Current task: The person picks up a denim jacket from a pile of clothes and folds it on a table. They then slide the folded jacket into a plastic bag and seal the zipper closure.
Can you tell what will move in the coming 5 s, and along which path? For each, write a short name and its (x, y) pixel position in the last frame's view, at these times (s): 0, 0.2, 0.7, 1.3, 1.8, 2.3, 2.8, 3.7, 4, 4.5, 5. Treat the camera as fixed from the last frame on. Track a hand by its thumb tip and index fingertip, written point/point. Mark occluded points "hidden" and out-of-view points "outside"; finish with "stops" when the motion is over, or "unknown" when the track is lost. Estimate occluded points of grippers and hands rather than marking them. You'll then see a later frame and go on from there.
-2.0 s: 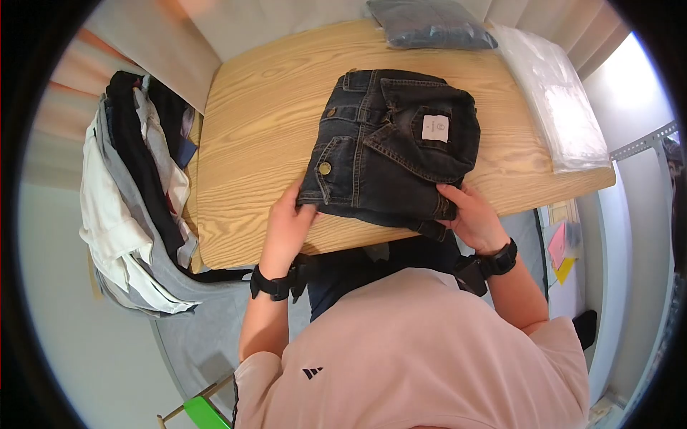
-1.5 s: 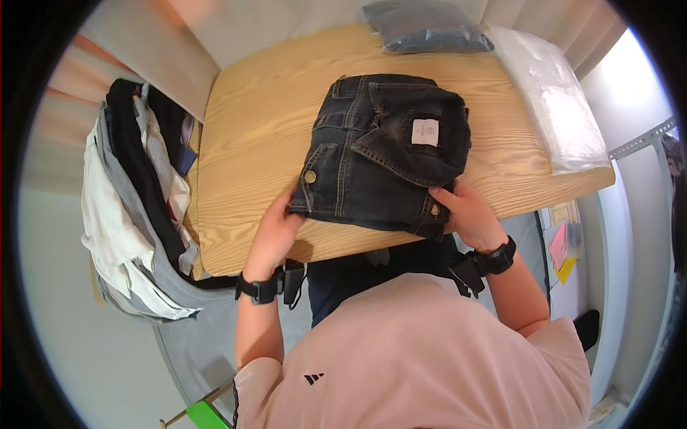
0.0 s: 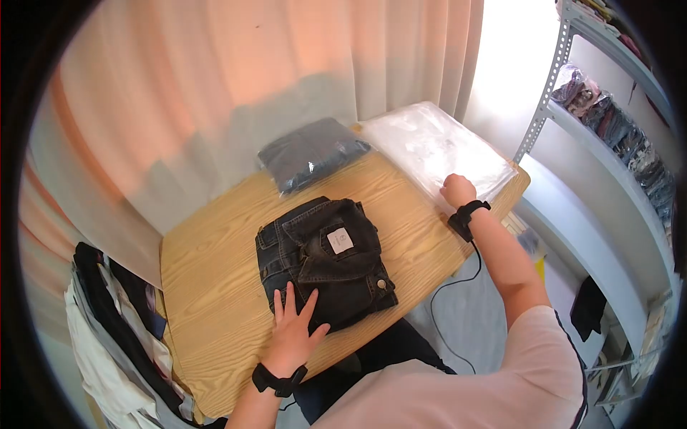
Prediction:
folded dark denim jacket: (324, 261) (324, 261) (324, 261) (324, 261) (330, 259) (321, 265) (314, 284) (404, 259) (402, 263) (390, 270) (402, 274)
clear plastic zipper bag: (438, 152) (439, 152) (408, 165) (252, 312) (248, 331) (245, 330) (243, 330) (245, 294) (246, 291) (251, 287) (251, 287)
right hand: (445, 189)/(447, 188) (449, 184)/(451, 185) (425, 174)/(408, 169) (264, 366)/(271, 367) (356, 218)/(359, 210) (348, 236)/(344, 240) (350, 272)/(338, 273) (452, 259)/(438, 257) (455, 263)/(439, 261) (439, 266)/(428, 262) (423, 342)/(420, 308)

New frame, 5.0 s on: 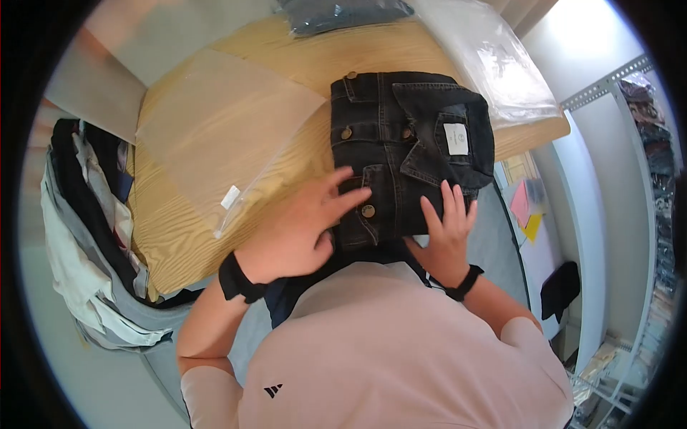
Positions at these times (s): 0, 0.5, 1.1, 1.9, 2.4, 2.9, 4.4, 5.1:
folded dark denim jacket: (408, 153) (411, 151) (400, 160) (393, 182) (328, 199) (419, 97) (238, 140) (261, 56)
clear plastic zipper bag: (225, 134) (225, 134) (225, 134) (225, 134) (225, 134) (212, 131) (195, 90) (275, 0)
left hand: (330, 244)/(366, 193) (353, 198)/(405, 180) (337, 114)/(357, 118) (329, 228)/(367, 201) (234, 194)/(249, 141) (233, 228)/(235, 202) (216, 195)/(248, 126) (191, 174)/(205, 140)
right hand: (410, 243)/(421, 199) (430, 214)/(436, 196) (460, 211)/(450, 192) (438, 205)/(430, 190) (416, 178)/(392, 147) (448, 115)/(433, 97) (251, 133)/(248, 115) (292, 62)/(294, 41)

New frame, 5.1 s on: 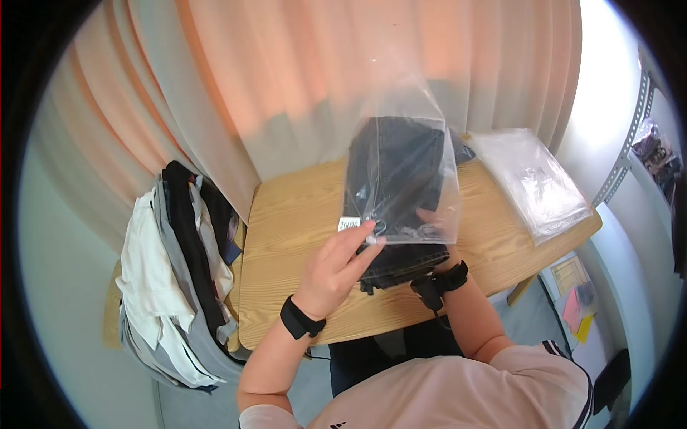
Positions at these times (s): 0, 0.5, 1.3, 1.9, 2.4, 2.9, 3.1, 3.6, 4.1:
folded dark denim jacket: (397, 198) (388, 212) (372, 225) (354, 253) (338, 256) (326, 264) (315, 256) (300, 251) (303, 253)
clear plastic zipper bag: (403, 161) (386, 198) (376, 215) (354, 254) (348, 265) (334, 277) (328, 277) (318, 271) (320, 269)
left hand: (356, 258)/(379, 241) (360, 305)/(367, 297) (348, 314)/(342, 323) (353, 339)/(324, 331) (332, 327)/(325, 310) (340, 351)/(341, 332) (347, 355)/(350, 338) (342, 345)/(337, 324) (349, 340)/(354, 317)
right hand: (416, 206)/(414, 192) (405, 218)/(406, 194) (398, 226)/(404, 197) (349, 246)/(364, 228) (335, 295)/(331, 259) (344, 304)/(316, 289) (345, 290)/(310, 283) (315, 274)/(287, 254) (304, 248)/(317, 219)

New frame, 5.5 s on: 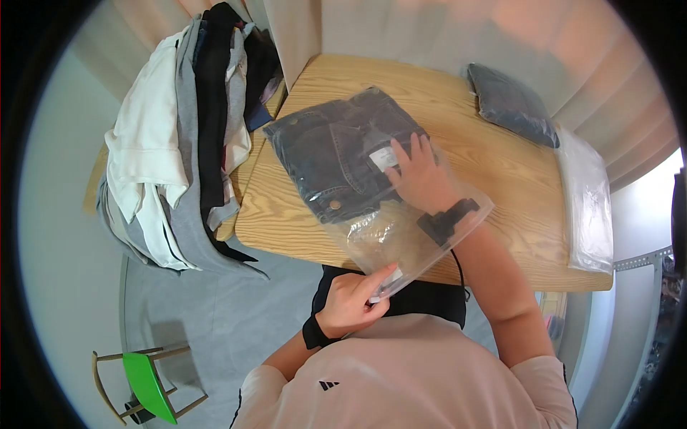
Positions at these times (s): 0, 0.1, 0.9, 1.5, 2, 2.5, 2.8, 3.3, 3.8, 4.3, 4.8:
folded dark denim jacket: (347, 153) (346, 153) (352, 153) (356, 153) (358, 154) (357, 151) (358, 150) (335, 155) (336, 159) (412, 169) (409, 163)
clear plastic zipper bag: (374, 188) (373, 187) (374, 188) (378, 192) (379, 190) (379, 185) (378, 182) (355, 194) (353, 201) (422, 213) (422, 202)
left hand: (381, 294)/(391, 266) (383, 293)/(393, 265) (309, 205)/(309, 193) (341, 227)/(337, 246) (351, 233)/(349, 252) (348, 233)/(347, 253) (353, 242)/(349, 262) (300, 252)/(304, 265) (293, 206)/(292, 209) (368, 209)/(359, 208) (375, 216)/(368, 216)
right hand: (385, 172)/(394, 142) (385, 172)/(399, 145) (375, 213)/(381, 181) (377, 212)/(376, 199) (366, 202)/(358, 215) (369, 197)/(377, 214) (361, 211)/(355, 215) (409, 304)/(394, 295) (415, 183)/(418, 193) (486, 225)/(478, 229) (466, 218)/(461, 207)

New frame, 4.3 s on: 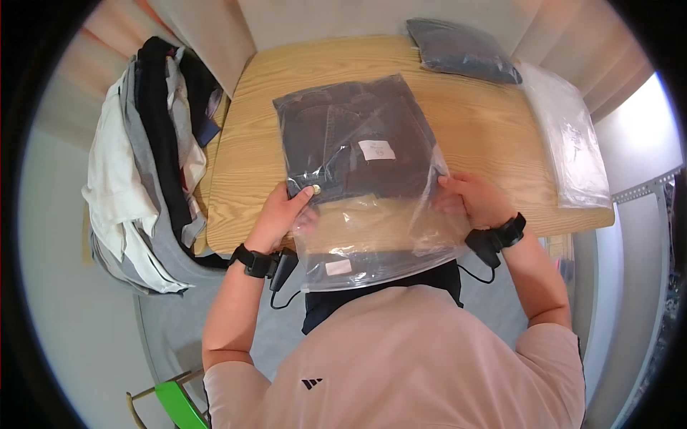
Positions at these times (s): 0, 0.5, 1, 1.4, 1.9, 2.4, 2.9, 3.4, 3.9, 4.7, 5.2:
folded dark denim jacket: (356, 139) (354, 134) (353, 138) (345, 168) stops
clear plastic zipper bag: (368, 182) (368, 171) (367, 180) (367, 184) (355, 184) (350, 185) (345, 181) (337, 177) (340, 168) (332, 178) (337, 178)
left hand: (312, 191)/(308, 192) (322, 197)/(319, 197) (300, 198)/(298, 203) (306, 245)/(322, 216) (277, 244)/(286, 240) (272, 220)/(284, 232) (264, 213)/(276, 232) (292, 221)/(279, 193) (331, 223)/(332, 179) (233, 191)/(240, 181) (265, 198)/(271, 204)
right hand: (443, 179)/(438, 185) (420, 176)/(415, 166) (444, 196)/(447, 200) (460, 214)/(449, 179) (449, 210)/(443, 216) (448, 191)/(440, 207) (467, 173)/(459, 176) (357, 208)/(350, 197) (358, 202)/(353, 170) (386, 197)/(380, 180) (268, 192)/(267, 177)

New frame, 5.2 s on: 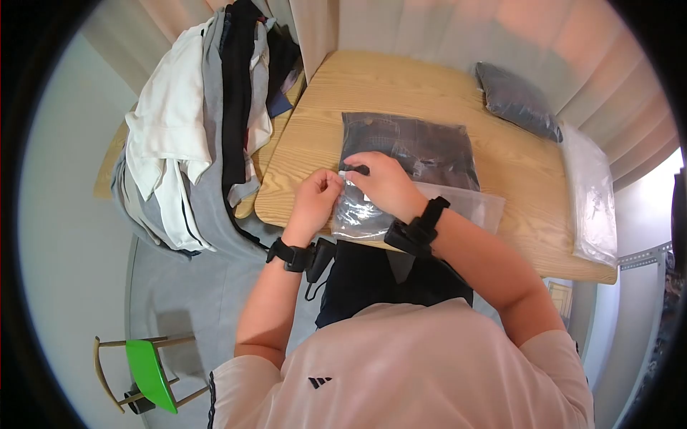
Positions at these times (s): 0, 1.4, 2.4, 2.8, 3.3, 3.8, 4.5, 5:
folded dark denim jacket: (408, 174) (408, 174) (408, 174) (416, 156) (424, 142) stops
clear plastic zipper bag: (411, 180) (415, 184) (410, 188) (418, 170) (428, 173) (427, 176) stops
left hand: (341, 178)/(343, 186) (352, 182)/(354, 187) (358, 228)/(353, 219) (384, 225)/(384, 217) (334, 225)/(335, 220) (361, 240)/(361, 250) (368, 238)/(368, 254) (357, 236)/(360, 250)
right hand: (349, 173)/(349, 160) (362, 178)/(362, 174) (404, 237)/(394, 203) (447, 218)/(446, 195) (435, 268)/(434, 263) (378, 255)/(377, 247) (380, 250)/(385, 251) (375, 267)/(370, 271)

